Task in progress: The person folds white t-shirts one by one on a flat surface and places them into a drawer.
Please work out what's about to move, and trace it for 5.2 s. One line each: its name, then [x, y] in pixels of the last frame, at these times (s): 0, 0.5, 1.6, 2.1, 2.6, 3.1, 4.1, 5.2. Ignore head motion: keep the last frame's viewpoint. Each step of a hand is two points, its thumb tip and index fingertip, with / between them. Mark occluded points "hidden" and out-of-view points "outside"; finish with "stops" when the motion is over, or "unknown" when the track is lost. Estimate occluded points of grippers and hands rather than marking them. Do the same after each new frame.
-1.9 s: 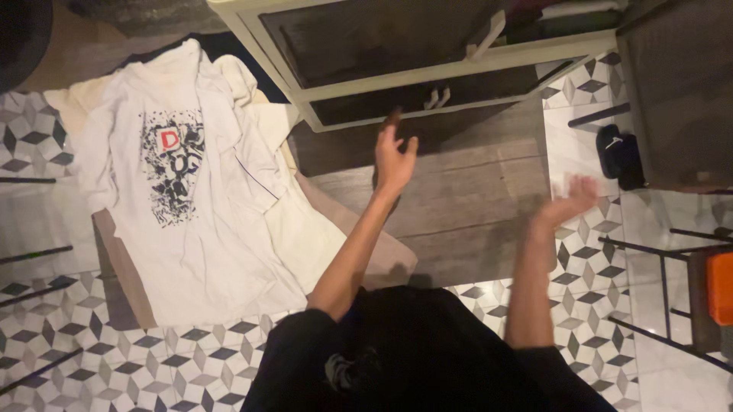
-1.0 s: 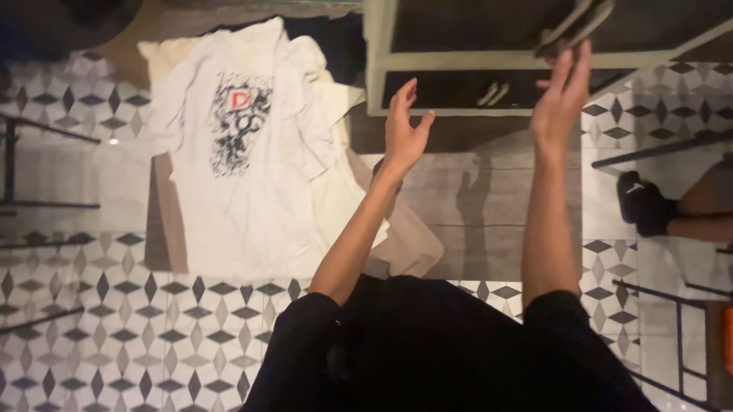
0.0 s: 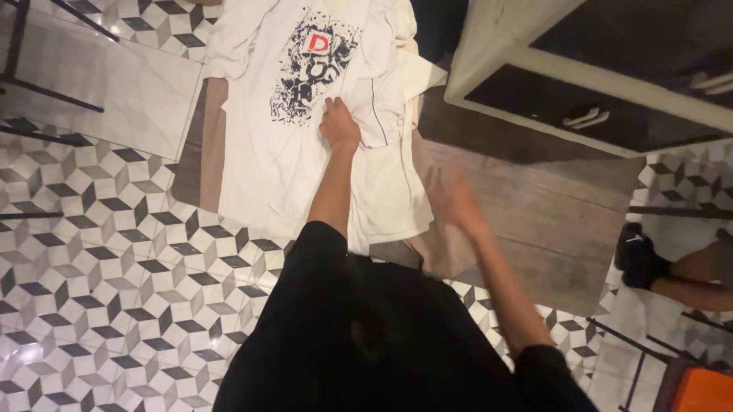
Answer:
white t-shirt with black and red graphic print: [300, 97] [294, 105] [453, 276] [467, 280] [402, 273] [355, 232] [344, 170] [373, 196]
left hand: [344, 118]/[339, 107] [334, 105]/[329, 108] [511, 303]/[525, 294] [407, 248]/[403, 223] [382, 242]/[381, 208] [321, 227]/[314, 202] [304, 222]/[300, 220] [299, 241]/[285, 236]
right hand: [434, 186]/[448, 156] [401, 223]/[406, 194] [462, 184]/[462, 167] [508, 193]/[530, 179] [413, 235]/[419, 205] [435, 196]/[450, 191] unknown

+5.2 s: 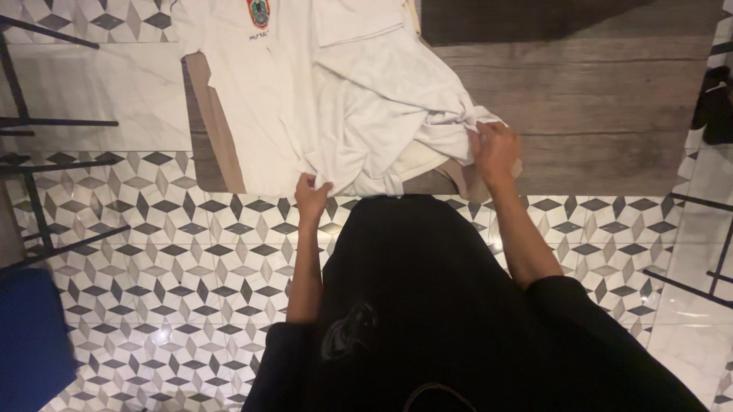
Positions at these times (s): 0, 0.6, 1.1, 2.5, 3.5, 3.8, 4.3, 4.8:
white t-shirt with black and red graphic print: [389, 109] [413, 102] [433, 93] [434, 88] [417, 93] [411, 91] [435, 120] [443, 97]
left hand: [329, 181]/[315, 180] [343, 197]/[317, 191] [354, 89]/[336, 51] unknown
right hand: [469, 131]/[480, 121] [536, 107]/[538, 105] [535, 124]/[536, 113] [563, 26]/[591, 8] [483, 132]/[509, 109] [480, 140]/[508, 112] [390, 211]/[388, 187] [371, 231]/[374, 221]

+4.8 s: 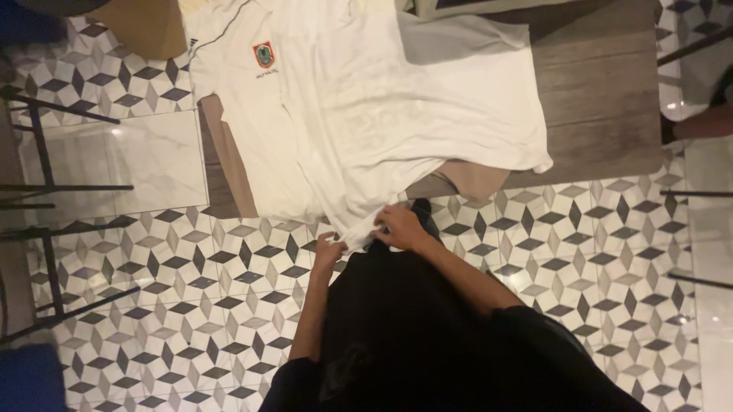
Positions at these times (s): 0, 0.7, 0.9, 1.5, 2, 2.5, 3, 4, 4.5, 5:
left hand: [346, 243]/[338, 232] [357, 230]/[359, 225] [363, 238]/[359, 220] [360, 226]/[342, 188] [363, 197]/[367, 179] [359, 187]/[359, 172] [349, 120]/[351, 114] [348, 156]/[331, 152] [361, 138]/[348, 125] [364, 169]/[354, 141]
right hand: [375, 233]/[376, 224] [386, 214]/[402, 202] [391, 218]/[393, 216] [409, 230]/[412, 210] [388, 225]/[408, 184] [398, 234]/[394, 195] [416, 154]/[415, 146] [405, 162]/[415, 164] [417, 159]/[422, 158] [409, 170]/[417, 142]

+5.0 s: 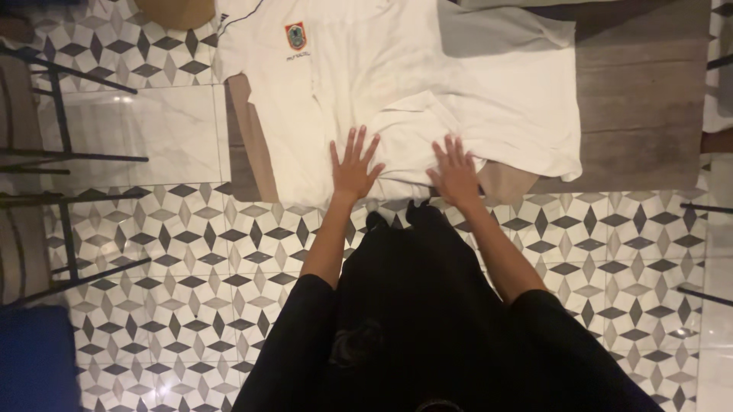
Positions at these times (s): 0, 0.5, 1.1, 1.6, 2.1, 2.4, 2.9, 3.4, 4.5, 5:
white t-shirt with black and red graphic print: [449, 101] [428, 97] [402, 101] [401, 92] [415, 95] [418, 105] [415, 106] [410, 94] [451, 118] [455, 130]
left hand: [382, 163]/[373, 134] [303, 103]/[278, 80] [294, 29]/[267, 16] outside [337, 87]/[335, 78] [329, 106]/[317, 104] [306, 84]/[305, 87] [328, 77]/[292, 76] [332, 176]/[327, 168] [337, 186]/[329, 178]
right hand: [429, 167]/[440, 138] [423, 80]/[432, 65] [339, 5]/outside outside [415, 45]/[406, 36] [419, 49]/[419, 45] [365, 40]/[379, 42] [362, 35]/[365, 16] [561, 157]/[575, 158] [573, 163]/[596, 160]

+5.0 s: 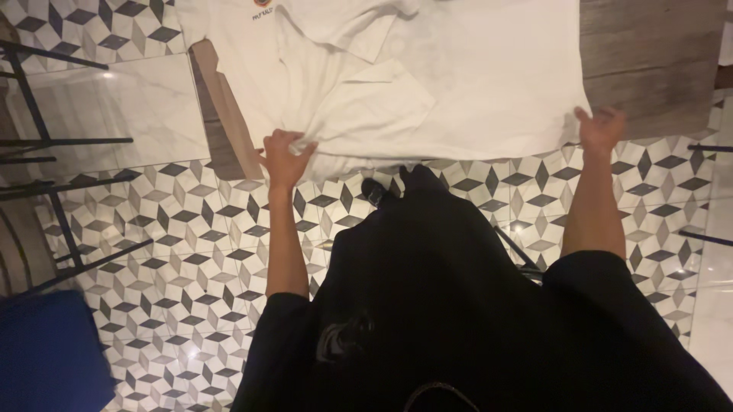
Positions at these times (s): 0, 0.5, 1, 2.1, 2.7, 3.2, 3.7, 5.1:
white t-shirt with black and red graphic print: [441, 74] [439, 71] [425, 75] [419, 54] [399, 64] [395, 59] [392, 60] [411, 85]
left hand: [311, 146]/[302, 137] [308, 147]/[289, 143] [292, 140]/[270, 136] [260, 30]/[243, 33] [260, 29]/[252, 29] [265, 22]/[254, 20] [283, 70]/[256, 63] [289, 176]/[277, 179]
right hand: [574, 108]/[600, 104] [577, 124]/[590, 128] [573, 123]/[598, 121] outside outside outside [347, 2]/outside [551, 163]/[556, 169]

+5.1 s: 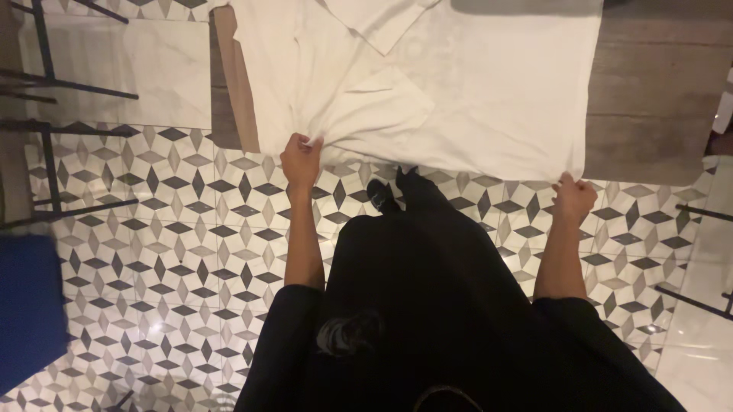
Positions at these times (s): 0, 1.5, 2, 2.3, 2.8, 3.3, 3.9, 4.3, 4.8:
white t-shirt with black and red graphic print: [452, 74] [451, 55] [439, 64] [442, 64] [442, 57] [438, 71] [453, 57] [454, 55] [459, 47]
left hand: [320, 139]/[308, 141] [303, 94]/[303, 90] [300, 62]/[297, 63] [305, 71]/[292, 62] [341, 106]/[327, 80] [281, 64]/[247, 39] [346, 19]/outside [348, 18]/outside [337, 26]/[342, 17]
right hand: [564, 172]/[567, 179] [625, 113]/[623, 112] [589, 83]/[588, 89] [577, 85]/[599, 76] [509, 110]/[530, 86] [579, 29]/[604, 10] outside outside [588, 6]/outside

